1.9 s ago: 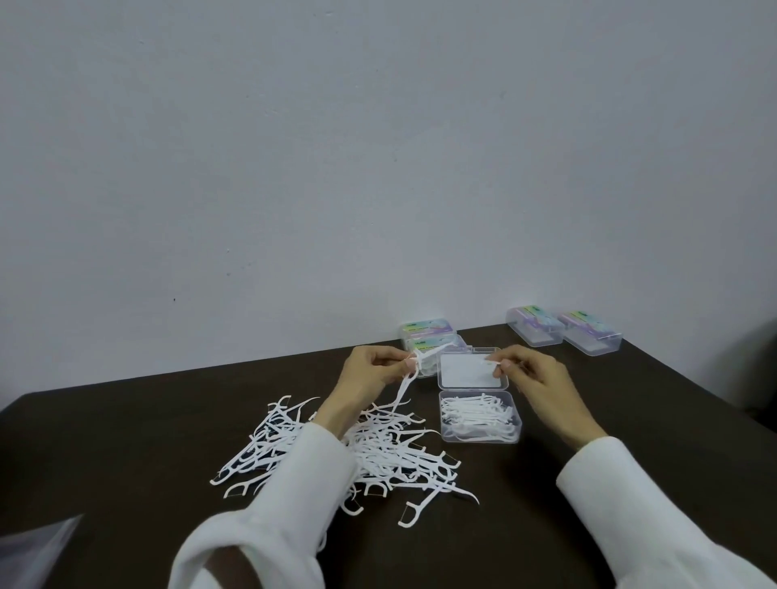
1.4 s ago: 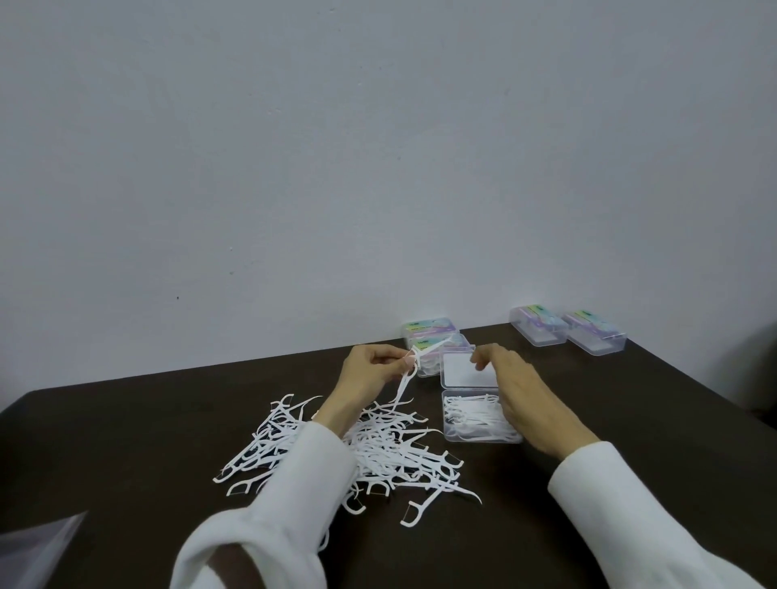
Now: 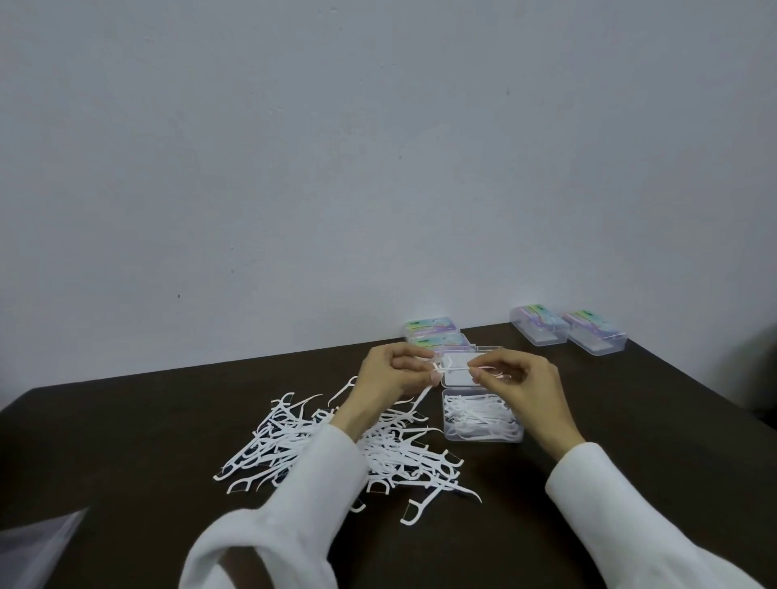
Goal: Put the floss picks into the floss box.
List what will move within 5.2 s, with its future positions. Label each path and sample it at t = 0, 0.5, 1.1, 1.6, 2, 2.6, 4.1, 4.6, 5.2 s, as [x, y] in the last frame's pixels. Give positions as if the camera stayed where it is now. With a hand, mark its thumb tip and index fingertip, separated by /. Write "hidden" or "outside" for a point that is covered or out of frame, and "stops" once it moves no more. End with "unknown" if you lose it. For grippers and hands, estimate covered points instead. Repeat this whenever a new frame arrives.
small bunch of white floss picks: [444, 373] [445, 373] [445, 376] [456, 393] [420, 367] [479, 394] [470, 405] hidden hidden
left hand: [441, 379]/[435, 357] [446, 378]/[440, 353] [439, 387]/[438, 355] [450, 390]/[436, 364] [430, 357]/[421, 344] [481, 384]/[469, 377] [451, 391]/[464, 375] [346, 427]/[352, 410] [330, 444]/[335, 423]
right hand: [469, 371]/[468, 361] [473, 365]/[474, 361] [467, 374]/[467, 367] [487, 397]/[486, 390] [490, 389]/[490, 384] [524, 351]/[527, 345] [492, 401]/[477, 397] [395, 452]/[392, 428] [393, 437]/[391, 427]

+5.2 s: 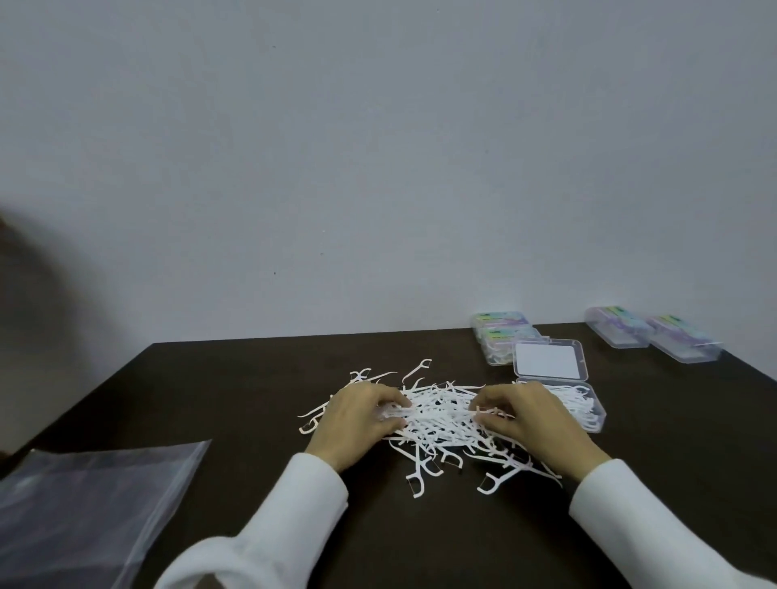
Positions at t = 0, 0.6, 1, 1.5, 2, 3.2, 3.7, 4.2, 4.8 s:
small bunch of white floss picks: hidden [395, 387] [412, 381] [444, 356] [498, 342] [527, 354] [551, 364] [546, 357] [548, 388]
small bunch of white floss picks: hidden [497, 384] [506, 388] [518, 370] [579, 373] hidden hidden hidden hidden
left hand: [408, 415]/[413, 396] [407, 389]/[413, 381] [428, 379]/[432, 370] [465, 354]/[467, 347] [515, 324]/[516, 314] [529, 326]/[520, 315] [551, 336]/[544, 327] [533, 340]/[531, 333] [534, 384]/[524, 361]
right hand: [469, 416]/[466, 407] [491, 386]/[486, 377] [499, 385]/[492, 380] [523, 370]/[518, 363] [586, 370]/[579, 367] [550, 346]/[536, 334] [548, 352]/[528, 362] [563, 365]/[559, 358] [572, 390]/[553, 371]

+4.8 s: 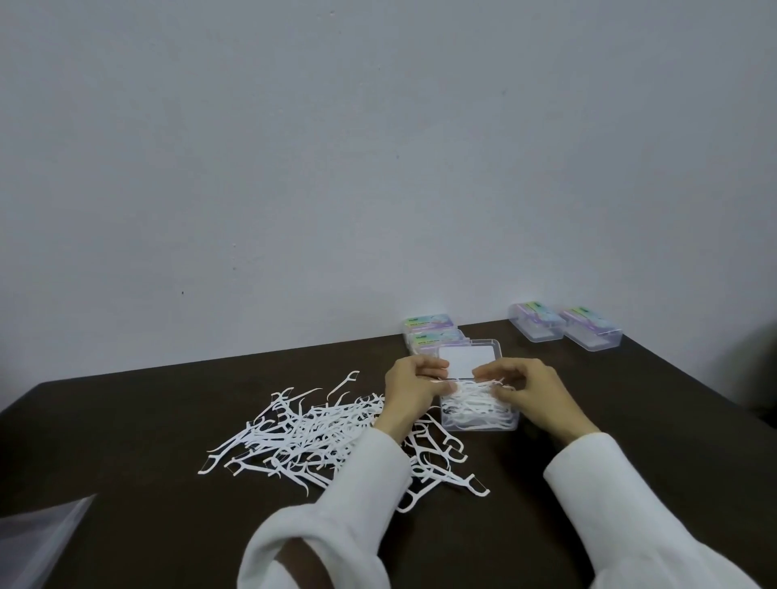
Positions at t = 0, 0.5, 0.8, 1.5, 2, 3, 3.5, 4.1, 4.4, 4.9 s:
left hand: [456, 387]/[447, 365] [445, 374]/[443, 358] [443, 357]/[452, 348] [496, 400]/[444, 337] [465, 373]/[430, 327] [436, 387]/[449, 354] [433, 392]/[455, 359] [440, 387]/[466, 375] [435, 384]/[444, 367] [456, 386]/[462, 371]
right hand: [490, 389]/[471, 372] [498, 391]/[488, 383] [506, 382]/[502, 369] [488, 389]/[491, 378] [484, 408]/[489, 375] [490, 391]/[482, 370] [489, 397]/[481, 369] [488, 395]/[482, 368] [479, 393]/[486, 364] [476, 409]/[459, 371]

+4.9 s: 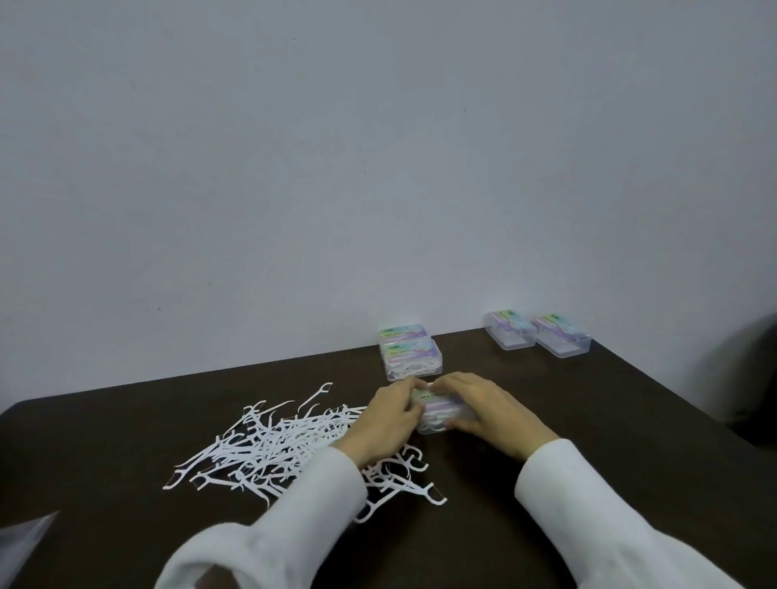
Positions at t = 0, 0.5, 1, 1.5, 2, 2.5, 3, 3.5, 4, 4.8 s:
clear plastic floss box: [439, 408] [476, 368] [452, 337] stops
clear plastic floss box: [510, 329] [510, 329] [510, 329] [510, 329] [511, 331] [475, 369] [423, 404] [421, 401] [411, 398] [400, 406]
pile of white floss picks: [295, 452] [295, 452] [295, 452] [295, 452] [295, 452] [300, 448] [276, 455] [237, 472] stops
left hand: [422, 394]/[429, 379] [398, 359]/[420, 352] [407, 344]/[409, 327] [410, 342]/[411, 326] [411, 353]/[418, 332] [443, 452]/[430, 405] [372, 441]/[397, 416] [377, 401]/[388, 380] [395, 421]/[401, 400] [370, 408]/[376, 391]
right hand: [441, 416]/[426, 379] [476, 374]/[463, 346] [457, 340]/[446, 322] [455, 340]/[443, 313] [488, 347]/[493, 312] [464, 382]/[462, 355] [419, 424]/[414, 380] [402, 413]/[425, 357] [382, 404]/[418, 350] [382, 416]/[410, 355]

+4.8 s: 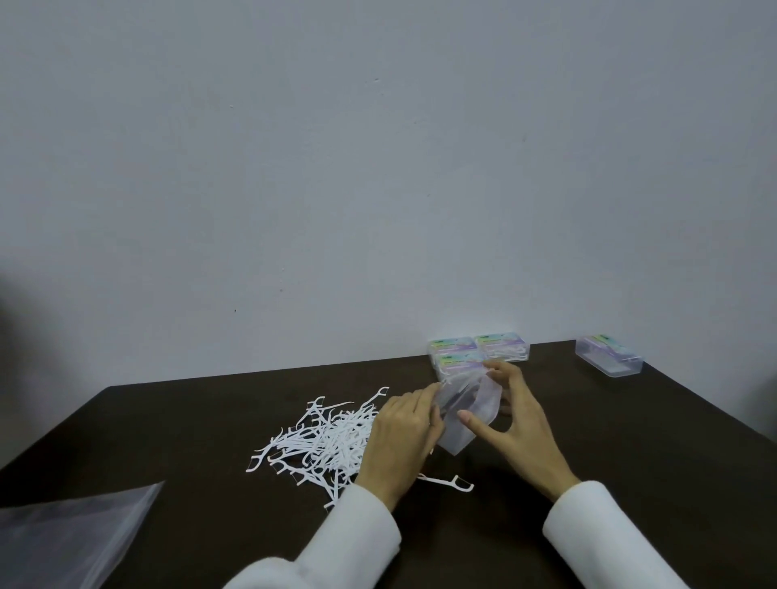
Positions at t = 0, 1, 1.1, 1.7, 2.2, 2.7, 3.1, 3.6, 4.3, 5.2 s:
clear plastic floss box: [467, 409] [489, 420] stops
pile of white floss picks: [334, 446] [334, 446] [334, 446] [347, 459] [340, 455] [342, 455] [345, 454] [356, 451] stops
small bunch of white floss picks: hidden hidden hidden hidden hidden hidden hidden [298, 434] [289, 421] [444, 374]
small bunch of white floss picks: hidden hidden hidden hidden hidden hidden hidden [375, 408] [419, 394] [492, 388]
left hand: [439, 409]/[440, 396] [374, 413]/[384, 378] [364, 417]/[373, 386] [342, 467]/[331, 417] [339, 446]/[339, 429] [318, 470]/[332, 431] [322, 455]/[328, 437] [316, 436]/[315, 410] [306, 411]/[300, 396] [448, 359]/[444, 351]
right hand: [454, 416]/[475, 363] [494, 430]/[508, 384] [492, 427]/[502, 381] [385, 454]/[373, 409] [364, 445]/[364, 434] [359, 455]/[348, 423] [363, 439]/[356, 432] [368, 412]/[366, 408] [409, 375]/[409, 369] [486, 368]/[486, 360]

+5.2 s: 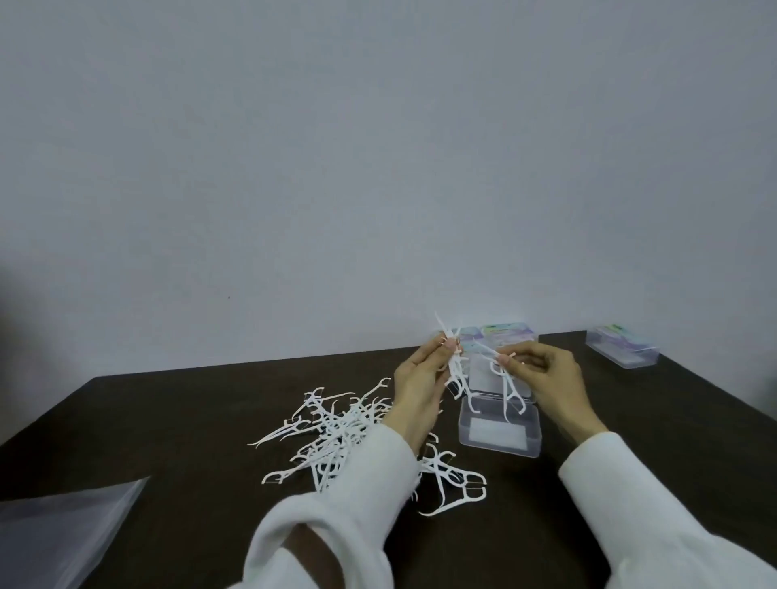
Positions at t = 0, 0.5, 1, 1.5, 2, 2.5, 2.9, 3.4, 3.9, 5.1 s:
pile of white floss picks: [352, 442] [352, 442] [352, 442] [352, 442] [352, 442] [352, 442] [352, 442] [352, 442] [352, 442] [372, 453]
small bunch of white floss picks: [455, 362] [497, 380] [515, 404] [497, 425] [497, 425] [497, 425] [497, 425] [497, 425] hidden hidden
small bunch of white floss picks: [504, 378] [530, 364] [538, 360] [535, 362] [534, 364] [533, 365] [524, 365] [498, 409] [499, 426] [499, 426]
left hand: [457, 347]/[453, 338] [511, 374]/[502, 359] [516, 413]/[522, 388] [501, 404]/[504, 381] [529, 421]/[524, 418] [523, 419]/[520, 417] [493, 406]/[493, 402] [449, 363]/[452, 360] [457, 379]/[459, 376] [367, 442]/[359, 413]
right hand: [498, 357]/[497, 349] [523, 346]/[526, 340] [537, 341]/[538, 335] [532, 342]/[535, 336] [531, 344]/[533, 340] [529, 347]/[531, 343] [517, 346]/[519, 339] [481, 395]/[478, 392] [490, 411]/[484, 406] [398, 482]/[386, 416]

